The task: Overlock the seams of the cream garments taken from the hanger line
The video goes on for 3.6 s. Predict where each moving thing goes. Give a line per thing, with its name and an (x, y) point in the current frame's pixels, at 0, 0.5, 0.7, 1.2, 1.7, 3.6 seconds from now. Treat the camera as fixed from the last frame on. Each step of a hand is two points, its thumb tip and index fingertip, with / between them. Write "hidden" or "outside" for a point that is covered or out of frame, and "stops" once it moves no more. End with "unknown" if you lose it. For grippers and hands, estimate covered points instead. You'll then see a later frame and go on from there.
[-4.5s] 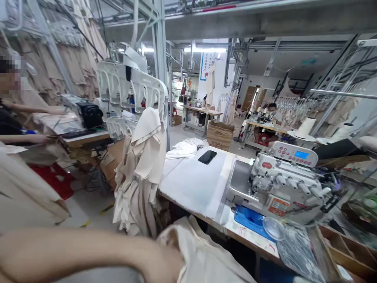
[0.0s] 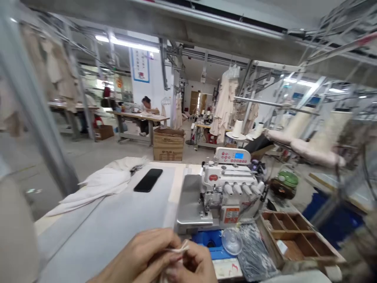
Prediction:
cream garment: (176, 259) (178, 253) (178, 251) (180, 248) (180, 242) (191, 239)

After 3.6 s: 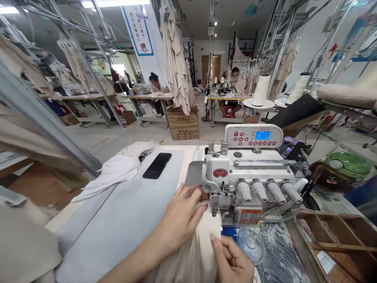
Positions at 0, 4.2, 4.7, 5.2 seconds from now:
cream garment: (191, 255) (180, 229) (180, 239) (157, 243)
left hand: (203, 202)/(206, 202) (205, 245)/(216, 230) (163, 249)/(170, 225) (201, 226)/(211, 220)

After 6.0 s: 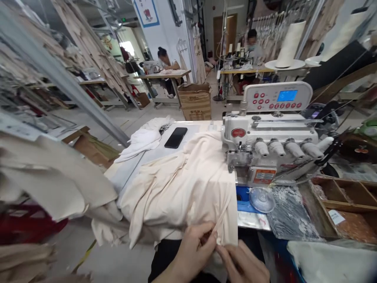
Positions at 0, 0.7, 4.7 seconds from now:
cream garment: (180, 189) (176, 232) hidden
left hand: (218, 228)/(206, 242) outside unknown
right hand: (221, 246)/(216, 255) outside unknown

